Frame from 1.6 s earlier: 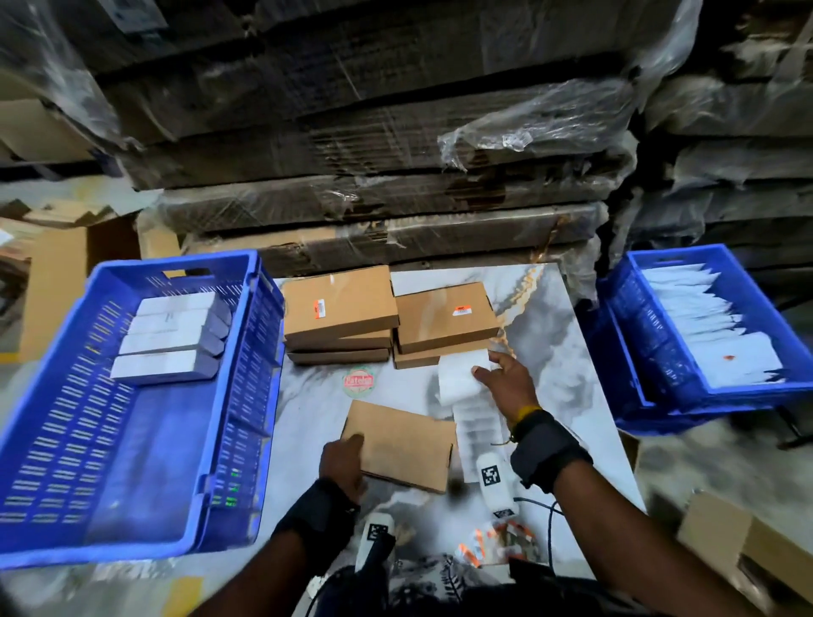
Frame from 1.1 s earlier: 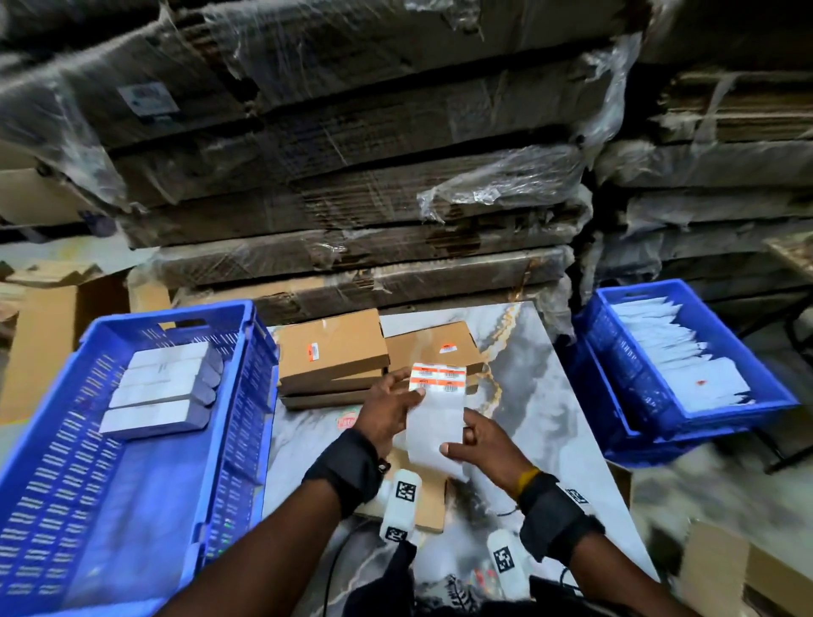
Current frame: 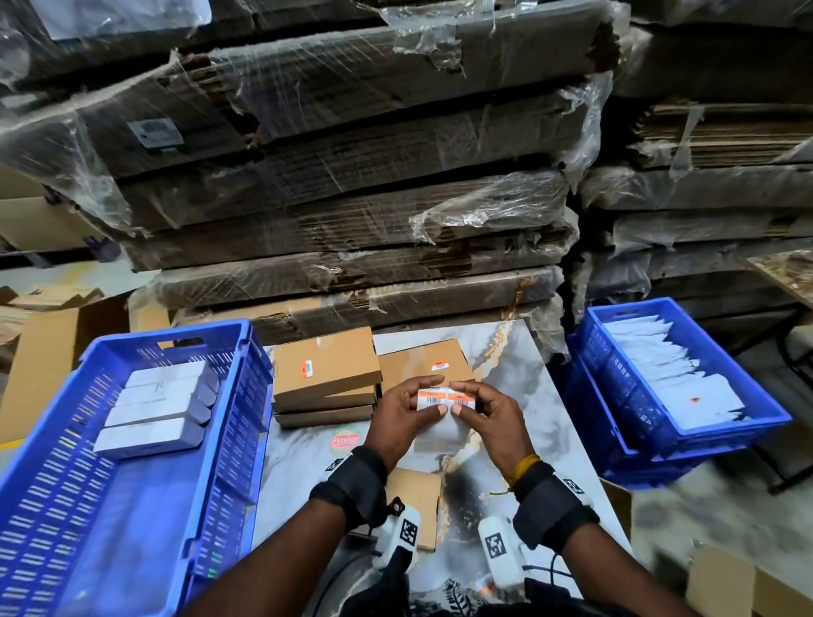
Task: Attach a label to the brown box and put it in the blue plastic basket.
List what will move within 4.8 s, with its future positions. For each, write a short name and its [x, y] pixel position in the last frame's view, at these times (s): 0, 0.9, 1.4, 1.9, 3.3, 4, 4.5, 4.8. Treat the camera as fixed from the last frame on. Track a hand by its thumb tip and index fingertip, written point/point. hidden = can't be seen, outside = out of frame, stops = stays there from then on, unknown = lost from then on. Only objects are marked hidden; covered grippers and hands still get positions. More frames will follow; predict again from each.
white roll of labels: [445, 417] [444, 435] [444, 438] [443, 442] [492, 427] [433, 425] stops
orange and white barcode label: [461, 399] [461, 405] [459, 410] [457, 415] [533, 414] [447, 471] [384, 505] [380, 490]
left hand: [444, 410]/[444, 383] [456, 410]/[453, 406] [455, 413]/[451, 410] [452, 420]/[448, 418] [480, 406]/[488, 400] [425, 483]/[426, 471] [373, 509]/[371, 510] [369, 494]/[368, 499]
right hand: [455, 407]/[452, 386] [456, 411]/[459, 400] [457, 414]/[460, 407] [457, 420]/[460, 415] [537, 411]/[540, 407] [449, 468]/[448, 471] [385, 498]/[379, 493] [386, 493]/[402, 499]

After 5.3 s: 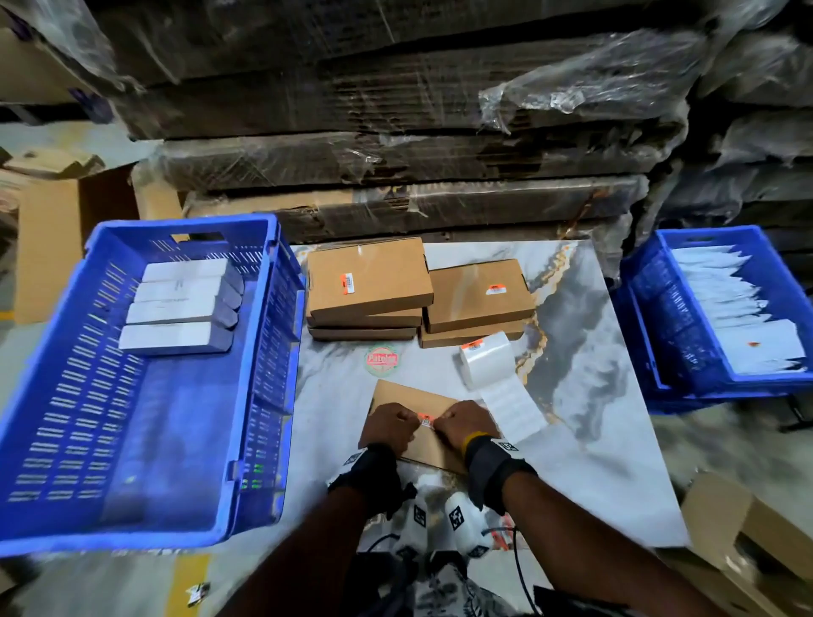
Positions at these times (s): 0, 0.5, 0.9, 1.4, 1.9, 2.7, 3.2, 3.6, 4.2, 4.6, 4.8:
brown cardboard box: [420, 426] [420, 426] [420, 426] [420, 426] [426, 430] [428, 422] [332, 337] [175, 348] [186, 369] [189, 356] [191, 358]
orange and white barcode label: [427, 419] [429, 419] [427, 419] [426, 420] [429, 422] [427, 416] [316, 342] [149, 361] [161, 385] [159, 373] hidden
left hand: [417, 417]/[415, 426] [422, 411]/[413, 421] [420, 409]/[406, 419] [415, 414]/[402, 417] [422, 409]/[398, 415] [389, 416]/[369, 404] [267, 338]/[239, 319] [98, 362]/[68, 348] [123, 386]/[117, 375] [134, 374]/[127, 366] [128, 358]/[132, 359]
right hand: [430, 423]/[440, 430] [430, 419]/[444, 422] [427, 414]/[451, 412] [436, 422]/[455, 416] [437, 422]/[450, 428] [462, 435]/[483, 411] [383, 340]/[391, 298] [200, 339]/[209, 307] [201, 373]/[206, 341] [204, 367]/[208, 336] [208, 364]/[216, 332]

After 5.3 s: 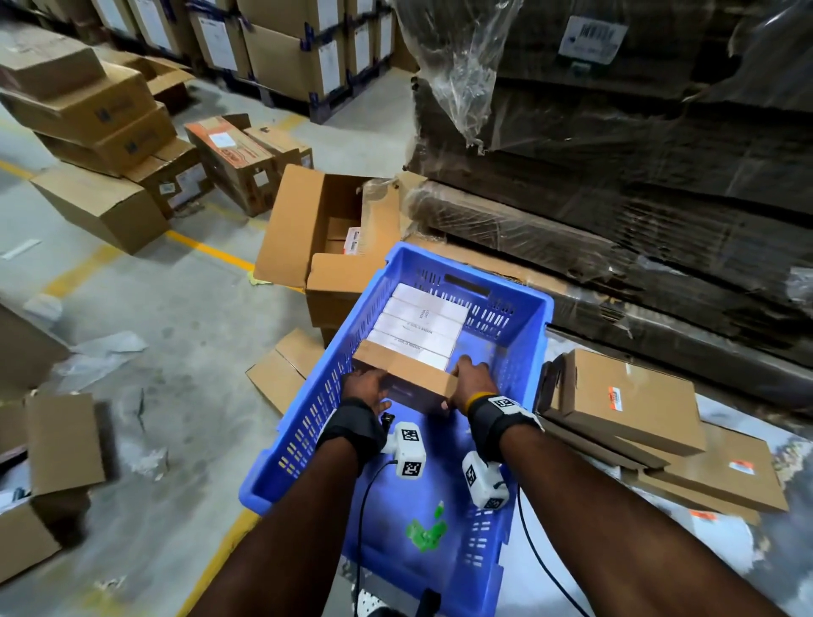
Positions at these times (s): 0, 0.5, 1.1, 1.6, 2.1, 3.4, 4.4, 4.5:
brown cardboard box: [634, 403] [634, 403] [634, 403] [629, 400] [621, 400] [593, 551] [592, 537] [597, 541]
orange and white barcode label: [615, 398] [615, 398] [615, 398] [615, 398] [611, 398] [585, 558] stops
left hand: [387, 369]/[376, 370] [389, 371]/[376, 375] [470, 367]/[472, 372] [608, 396]/[592, 378] [600, 415]/[582, 407] [557, 576]/[532, 500] [572, 568]/[565, 508] [577, 571]/[568, 513]
right hand: [452, 400]/[459, 375] [439, 405]/[458, 366] [510, 360]/[507, 353] [675, 415]/[679, 396] [681, 440]/[695, 439] [668, 595]/[671, 555] [646, 572]/[632, 547] [633, 576]/[619, 561]

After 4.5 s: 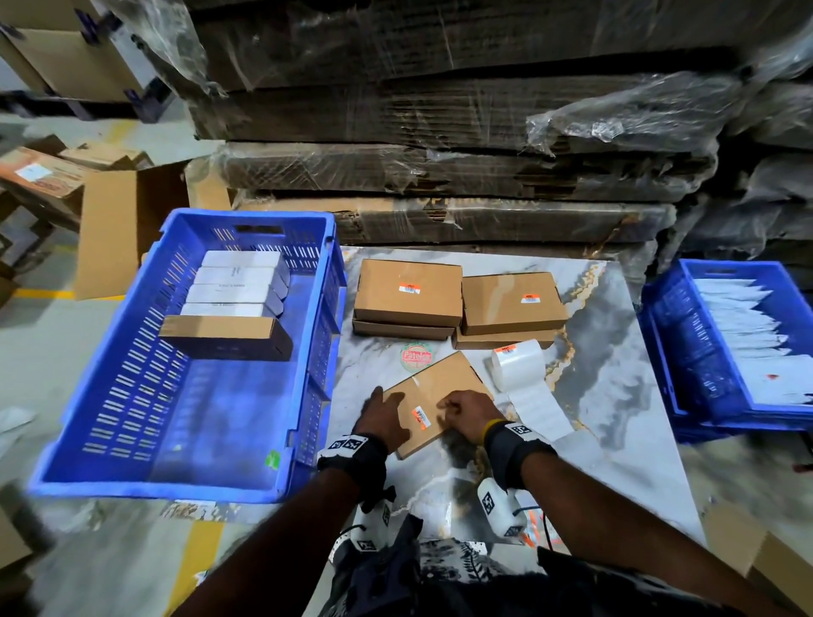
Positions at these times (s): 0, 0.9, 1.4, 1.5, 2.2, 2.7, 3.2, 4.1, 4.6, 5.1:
brown cardboard box: [434, 403] [451, 414] [451, 415] [451, 415] [452, 414] [453, 416] [461, 422] stops
orange and white barcode label: [420, 417] [442, 429] [441, 431] [442, 431] [442, 431] [447, 435] [461, 443] stops
left hand: [406, 432]/[399, 391] [411, 452]/[423, 404] [410, 450]/[423, 404] [411, 449]/[423, 404] [410, 450]/[423, 404] [411, 451]/[424, 408] [427, 460]/[434, 419] [424, 473]/[436, 424] stops
right hand: [450, 416]/[442, 410] [449, 430]/[439, 413] [452, 435]/[441, 418] [452, 435]/[440, 416] [448, 431]/[438, 418] [476, 432]/[463, 421] [473, 448]/[470, 445] [474, 452]/[473, 445] stops

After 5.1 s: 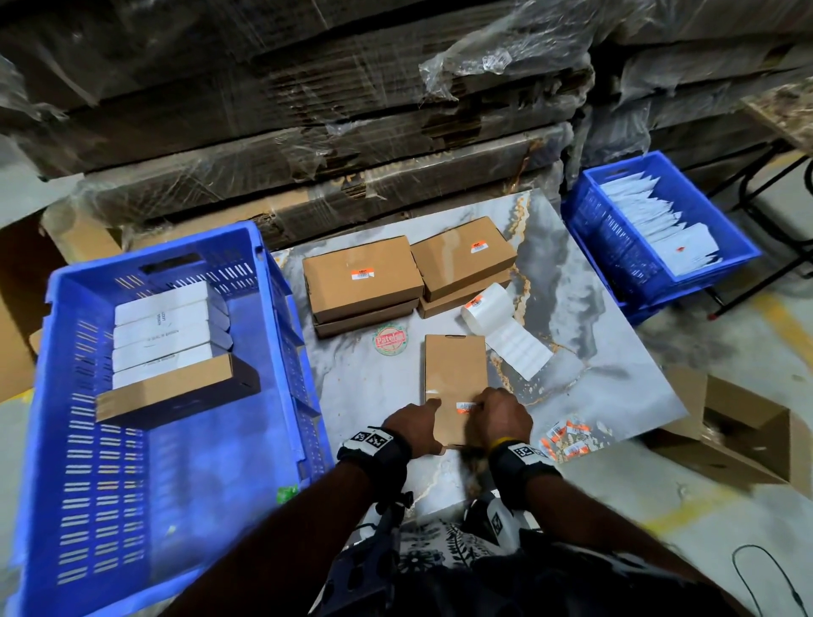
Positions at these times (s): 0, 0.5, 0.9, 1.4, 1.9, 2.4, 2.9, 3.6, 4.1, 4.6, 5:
left hand: [443, 448]/[435, 398] [442, 450]/[435, 397] [443, 450]/[435, 397] [443, 450]/[435, 397] [442, 453]/[436, 399] [442, 453]/[436, 398] [443, 453]/[436, 396] [443, 452]/[436, 396] [444, 449]/[437, 398] [453, 441]/[445, 400] [452, 434]/[447, 402]

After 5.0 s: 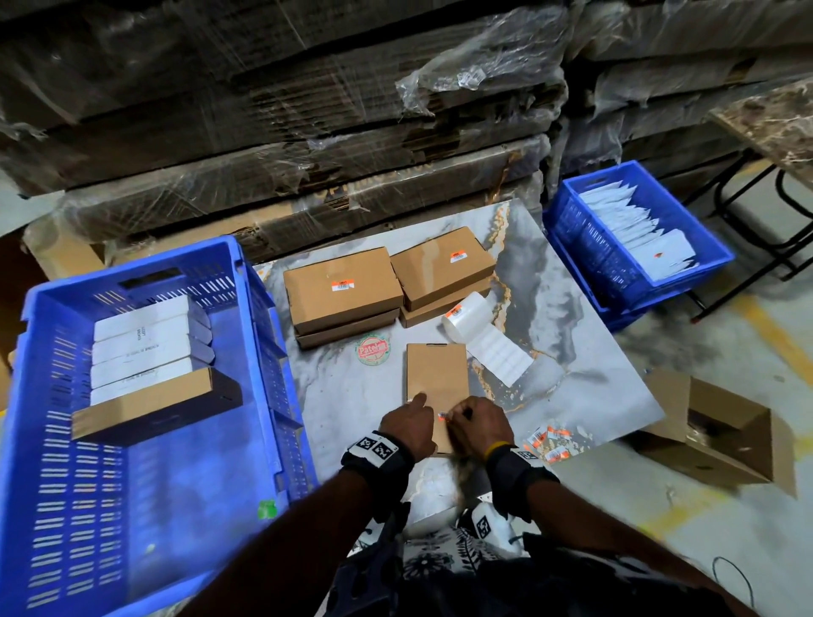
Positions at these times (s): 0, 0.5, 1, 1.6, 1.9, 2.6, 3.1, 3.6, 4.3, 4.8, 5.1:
white roll of labels: [467, 317] [467, 317] [467, 317] [467, 317] [467, 317] [468, 317] [463, 325] [491, 322] [502, 339] [506, 351] [508, 356]
orange and white barcode label: [446, 416] [463, 422] [552, 434] [567, 448] [563, 448] hidden hidden hidden hidden hidden hidden
left hand: [433, 442]/[428, 411] [457, 418]/[453, 394] [512, 436]/[501, 416] [535, 437]/[519, 420] [516, 422]/[505, 413] [464, 382]/[448, 364] [461, 327]/[437, 318] [485, 321]/[482, 297] [502, 334]/[500, 313] [508, 336]/[505, 321] [511, 339]/[511, 325]
right hand: [451, 412]/[454, 420] [472, 421]/[473, 425] [553, 427]/[567, 438] [566, 445]/[577, 448] [565, 442]/[584, 439] [480, 319]/[490, 300] [481, 320]/[477, 294] [502, 317]/[501, 298] [510, 329]/[513, 318] [517, 336]/[520, 327] [516, 338]/[512, 325]

